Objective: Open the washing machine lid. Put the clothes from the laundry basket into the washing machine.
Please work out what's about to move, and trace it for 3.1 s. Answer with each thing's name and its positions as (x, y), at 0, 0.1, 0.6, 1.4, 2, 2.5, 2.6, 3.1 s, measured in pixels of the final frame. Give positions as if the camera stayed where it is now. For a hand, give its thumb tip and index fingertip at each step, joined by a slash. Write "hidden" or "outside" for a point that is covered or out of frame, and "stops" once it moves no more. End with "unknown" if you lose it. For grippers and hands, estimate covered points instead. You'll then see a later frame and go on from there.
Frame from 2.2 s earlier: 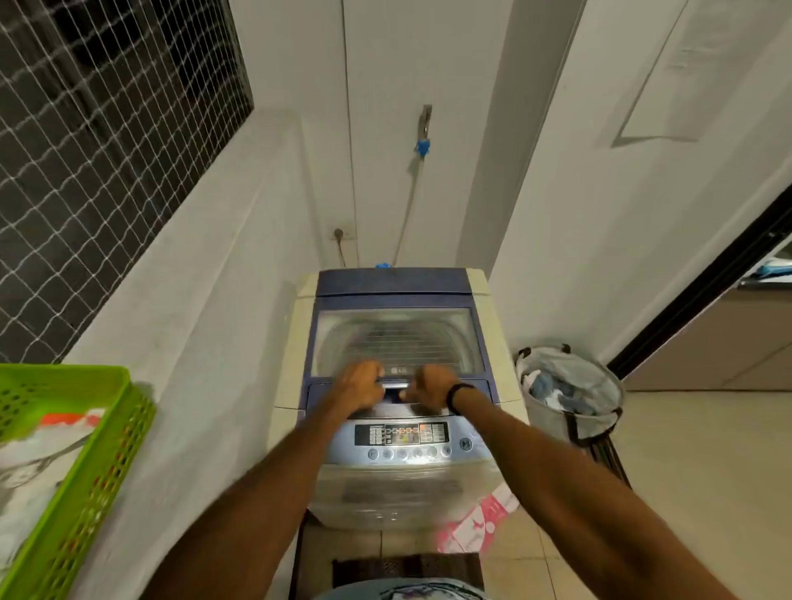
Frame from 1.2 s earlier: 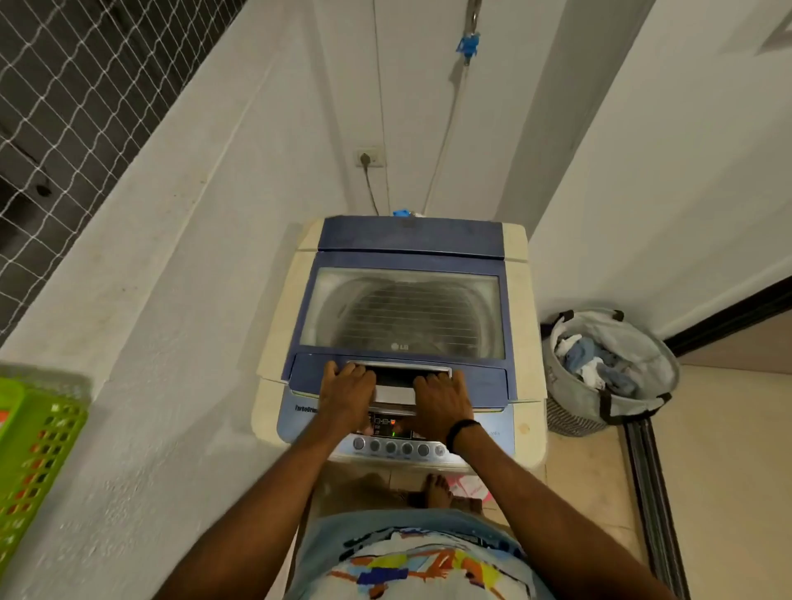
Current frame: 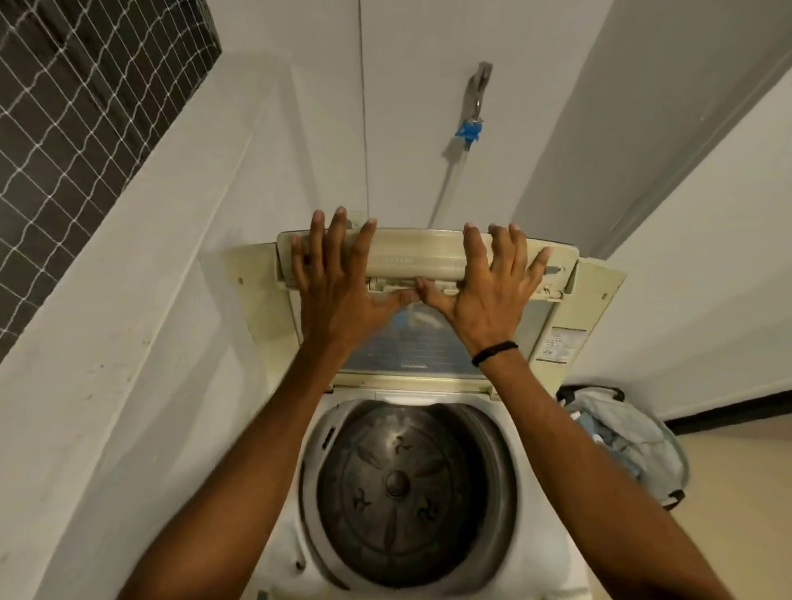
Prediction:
blue denim garment: (606, 443) (606, 443) (606, 443) (606, 443) (606, 443) (606, 443) (606, 443) (589, 435)
left hand: (418, 292)/(365, 222) (417, 289)/(364, 221) (416, 306)/(360, 236) (391, 391)/(356, 345) outside (673, 573)/(667, 575) (659, 532)/(654, 536) (588, 458)/(591, 457)
right hand: (418, 274)/(469, 234) (419, 271)/(469, 232) (425, 288)/(475, 244) (593, 495)/(586, 471) outside (742, 589)/(738, 599) (724, 548)/(724, 559) (578, 443)/(579, 452)

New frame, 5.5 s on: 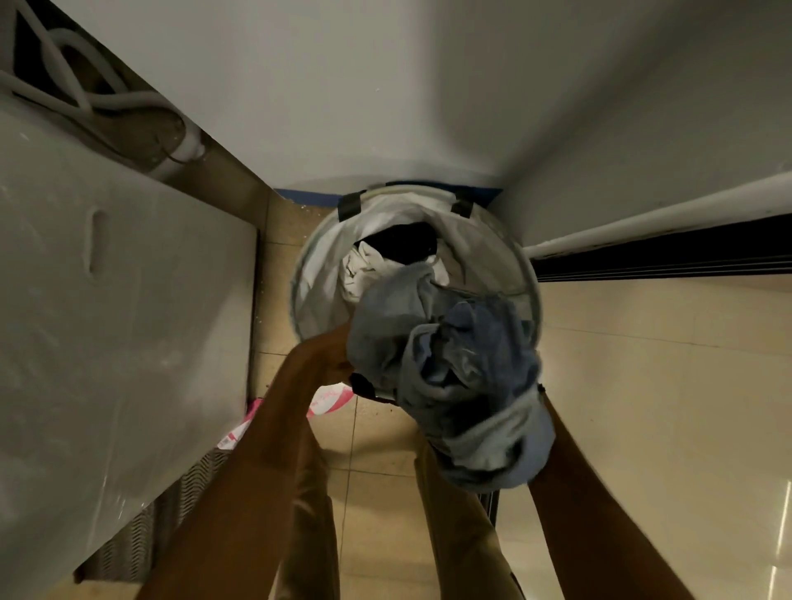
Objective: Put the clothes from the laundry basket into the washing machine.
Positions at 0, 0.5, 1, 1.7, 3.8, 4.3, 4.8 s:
white garment: (369, 266) (369, 266) hidden hidden (371, 318) (136, 354) hidden

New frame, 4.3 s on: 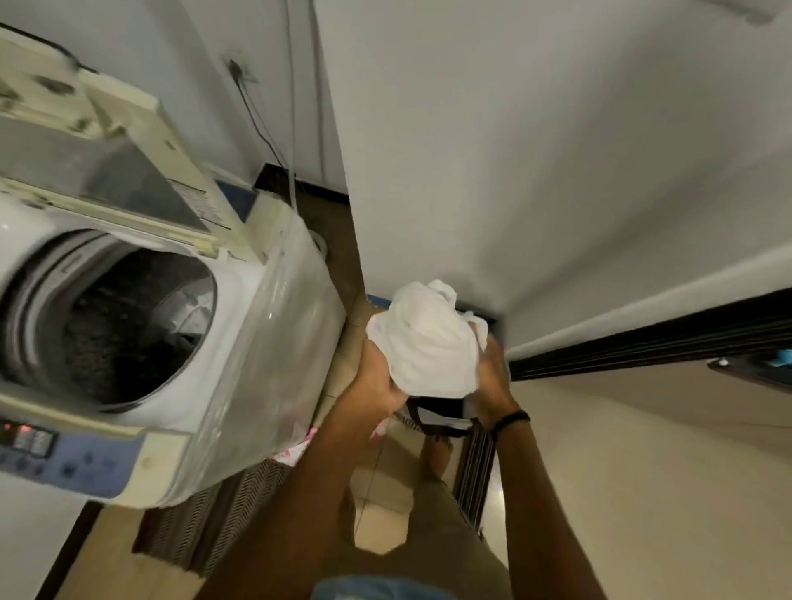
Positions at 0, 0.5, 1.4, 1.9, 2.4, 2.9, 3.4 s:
white garment: (353, 351) (219, 310) (155, 365) stops
white garment: hidden hidden (432, 369) (432, 369) (428, 368) (458, 371) (378, 303)

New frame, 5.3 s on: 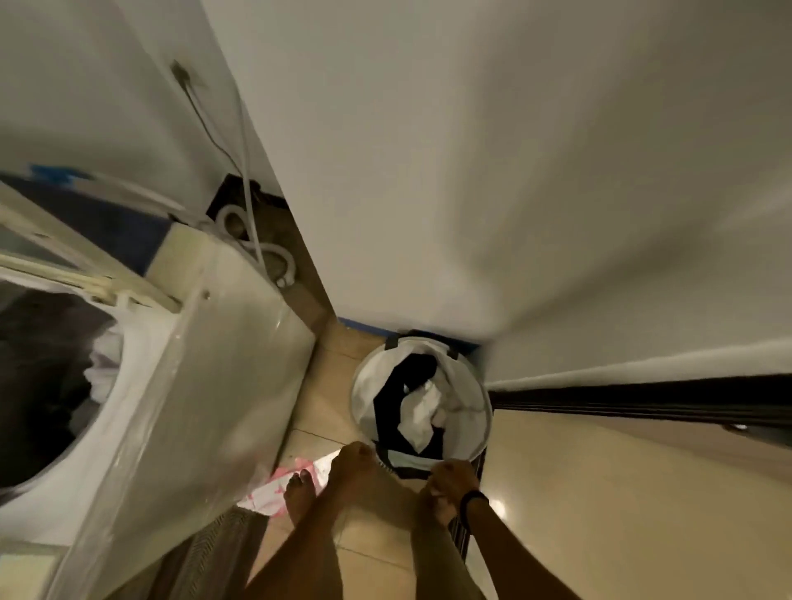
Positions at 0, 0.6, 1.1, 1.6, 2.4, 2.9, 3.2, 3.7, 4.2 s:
white garment: (421, 414) (420, 407) (421, 437) (348, 427) outside (94, 369) (110, 360) (110, 360) hidden
left hand: (376, 464)/(381, 461) (398, 421)/(397, 418) unknown
right hand: (434, 475)/(432, 480) (421, 397)/(423, 410) (451, 440)/(442, 446) (331, 417)/(322, 409) outside outside (63, 401)/(51, 411) (340, 486)/(331, 496) (425, 445)/(418, 458)

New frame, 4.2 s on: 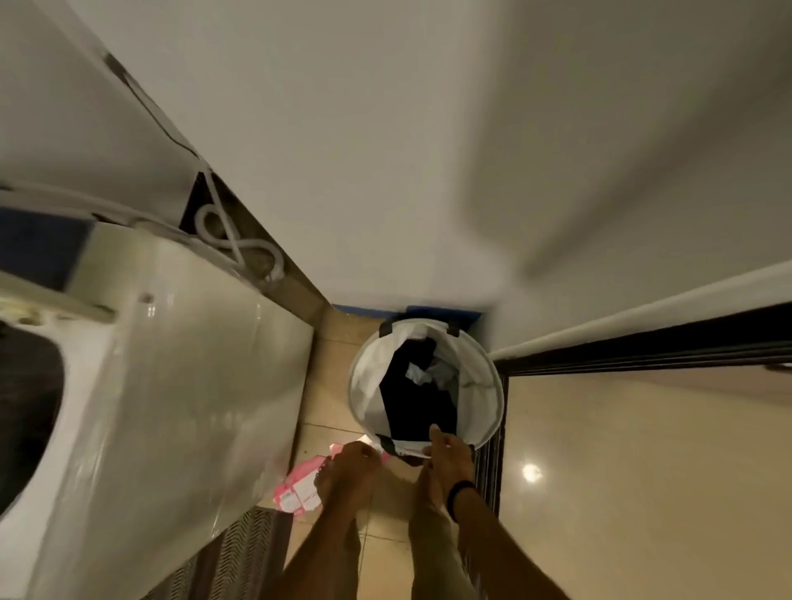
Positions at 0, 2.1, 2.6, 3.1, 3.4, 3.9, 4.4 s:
black garment: (411, 396) hidden hidden outside outside (12, 411) (12, 411)

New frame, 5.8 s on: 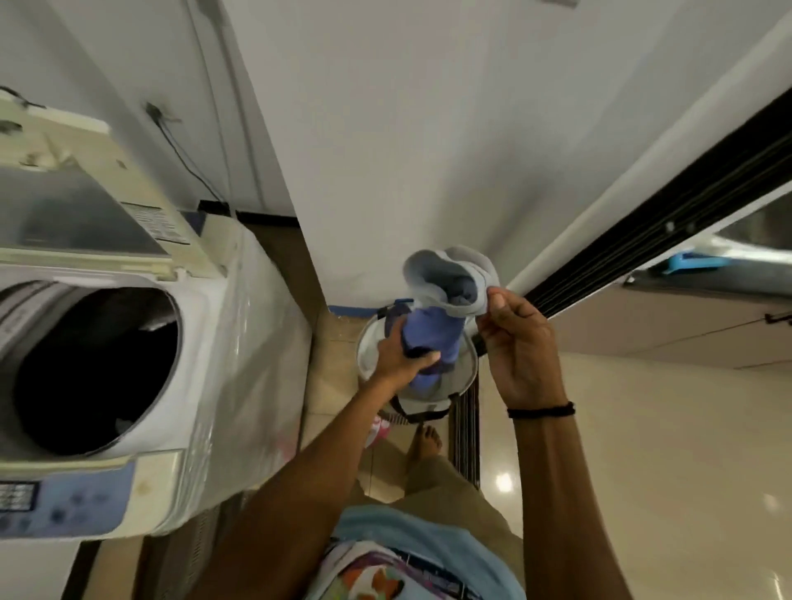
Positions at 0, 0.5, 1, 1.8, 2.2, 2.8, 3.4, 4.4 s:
blue and grey clothes bundle: (439, 312) (409, 320) (350, 284) (240, 261) outside (87, 385) hidden hidden
small off-white cloth: (390, 364) (390, 364) (390, 364) (390, 364) (390, 364) (390, 364) (390, 364) (403, 350)
left hand: (437, 351)/(413, 327) (384, 237)/(412, 236) (363, 233)/(356, 235) (168, 280)/(156, 258) outside (180, 345)/(174, 340) (378, 359)/(379, 357) (376, 355)/(374, 350)
right hand: (494, 299)/(487, 293) (431, 309)/(446, 285) (367, 297)/(366, 289) (272, 276)/(271, 275) (27, 262)/(26, 267) (225, 348)/(216, 351) (412, 383)/(411, 385) (412, 355)/(412, 349)

